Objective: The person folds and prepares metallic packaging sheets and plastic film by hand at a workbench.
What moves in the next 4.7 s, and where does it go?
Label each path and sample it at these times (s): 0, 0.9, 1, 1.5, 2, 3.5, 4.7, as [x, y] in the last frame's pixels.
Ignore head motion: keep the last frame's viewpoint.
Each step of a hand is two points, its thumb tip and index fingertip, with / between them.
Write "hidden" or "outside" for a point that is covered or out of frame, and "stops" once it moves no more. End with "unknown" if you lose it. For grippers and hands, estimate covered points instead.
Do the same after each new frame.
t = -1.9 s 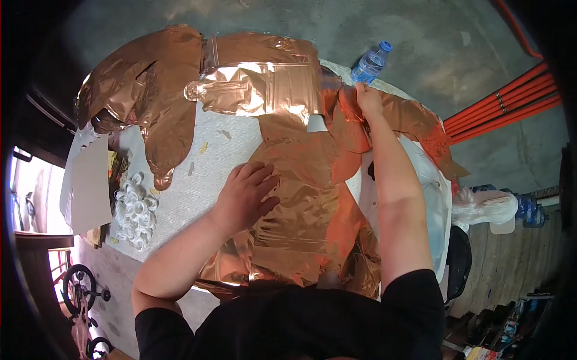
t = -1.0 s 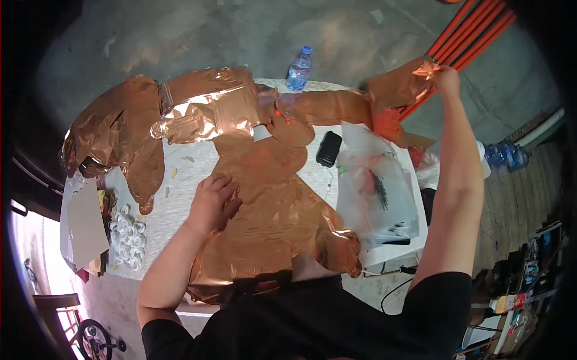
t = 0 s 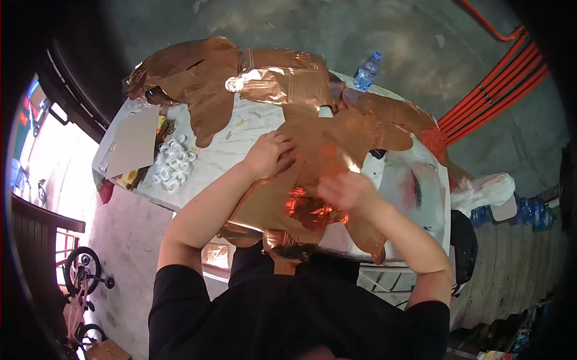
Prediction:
large copper foil balloon sheet: [305, 180] [302, 186] [302, 185] [298, 187] [292, 188] [285, 190] [292, 186]
left hand: [290, 158]/[293, 146] [286, 156]/[293, 144] [286, 155]/[294, 142] [279, 147]/[287, 125] [282, 149]/[288, 137] [262, 177]/[268, 154] [271, 184]/[280, 166]
right hand: [332, 195]/[325, 188] [309, 182]/[310, 164] [302, 173]/[308, 150] unknown

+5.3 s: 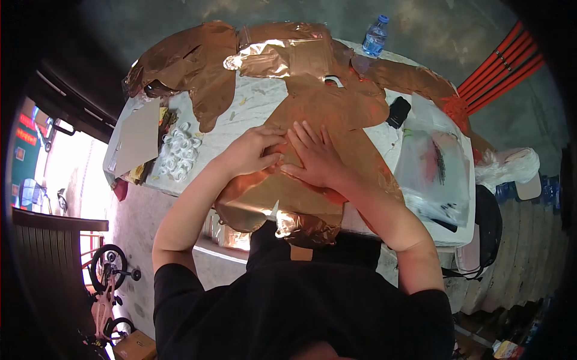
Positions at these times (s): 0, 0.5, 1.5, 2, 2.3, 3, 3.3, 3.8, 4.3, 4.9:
large copper foil balloon sheet: [305, 162] [305, 162] [305, 161] [304, 162] [303, 162] [312, 158] [315, 157] [327, 158] [324, 162] [317, 159]
left hand: [278, 158]/[285, 142] [277, 158]/[284, 143] [279, 164]/[286, 141] [278, 165]/[287, 137] [279, 166]/[287, 138] [280, 167]/[286, 140] [304, 138]/[306, 124] [333, 124]/[335, 110] [334, 127]/[336, 111] [331, 128]/[339, 113]

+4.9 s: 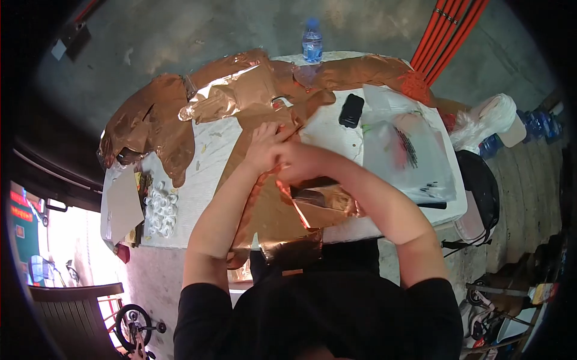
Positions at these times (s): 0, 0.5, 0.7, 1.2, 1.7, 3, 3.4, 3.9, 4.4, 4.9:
left hand: [288, 150]/[292, 132] [289, 146]/[292, 130] [288, 146]/[290, 132] [288, 146]/[289, 134] [286, 144]/[285, 137] [282, 147]/[281, 145] [286, 144]/[282, 144] [270, 126]/[271, 116] [289, 131]/[292, 121] [286, 113]/[286, 103]
right hand: [279, 180]/[271, 166] [306, 142]/[306, 141] [293, 130]/[294, 122] [260, 146]/[259, 123] [322, 194]/[302, 168] [288, 158]/[292, 129] [285, 181]/[292, 149] unknown

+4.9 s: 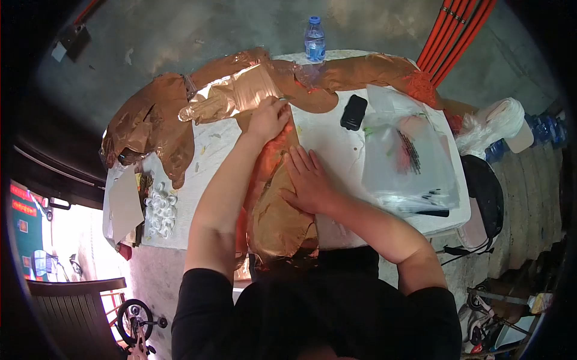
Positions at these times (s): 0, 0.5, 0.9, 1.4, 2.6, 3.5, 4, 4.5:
large copper foil balloon sheet: [276, 180] [276, 191] [277, 189] [275, 190] [261, 197] [270, 194] [276, 192] [275, 192]
left hand: [287, 114]/[286, 104] [289, 138]/[294, 123] [289, 139]/[294, 124] [289, 139]/[294, 125] [216, 240]/[208, 230] [286, 259]/[286, 253] [268, 230]/[264, 199] [276, 236]/[275, 204]
right hand: [281, 191]/[289, 154] [281, 192]/[289, 155] [294, 254]/[294, 212] [286, 185]/[287, 159] [277, 197]/[283, 156] [281, 192]/[282, 154] [282, 188]/[282, 155] [280, 182]/[283, 153]

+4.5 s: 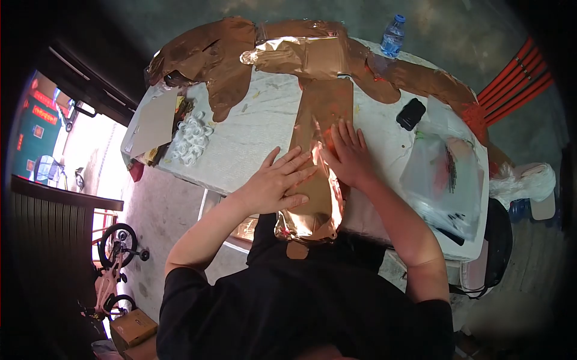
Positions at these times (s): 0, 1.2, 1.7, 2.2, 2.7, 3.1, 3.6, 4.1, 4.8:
large copper foil balloon sheet: [317, 156] [316, 157] [317, 155] [317, 156] [317, 160] [315, 162] [315, 166] [318, 162] [318, 129]
left hand: [304, 198]/[315, 166] [296, 156]/[301, 131] [303, 134]/[304, 109] [304, 140]/[303, 107] [289, 203]/[297, 169] [273, 212]/[284, 188] [282, 190]/[295, 176] [281, 182]/[293, 175] [290, 152]/[288, 157]

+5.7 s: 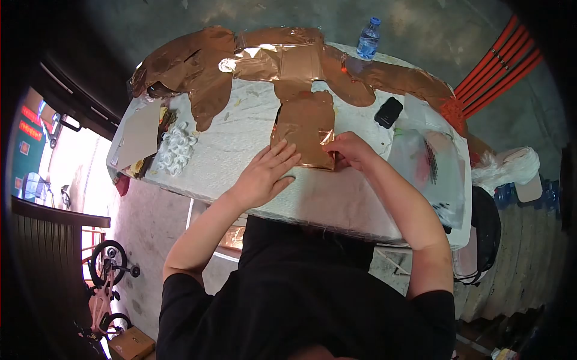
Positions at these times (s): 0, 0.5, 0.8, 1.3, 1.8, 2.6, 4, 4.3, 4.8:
left hand: [289, 180]/[298, 156] [291, 181]/[299, 156] [283, 168]/[288, 144] [268, 152]/[282, 137] [271, 149]/[282, 141] [269, 139]/[275, 129] [279, 154]/[278, 129] [275, 150]/[273, 129] [284, 147]/[285, 130]
right hand: [322, 145]/[325, 150] [330, 139]/[335, 131] [309, 159]/[314, 131] [306, 160]/[315, 130] unknown

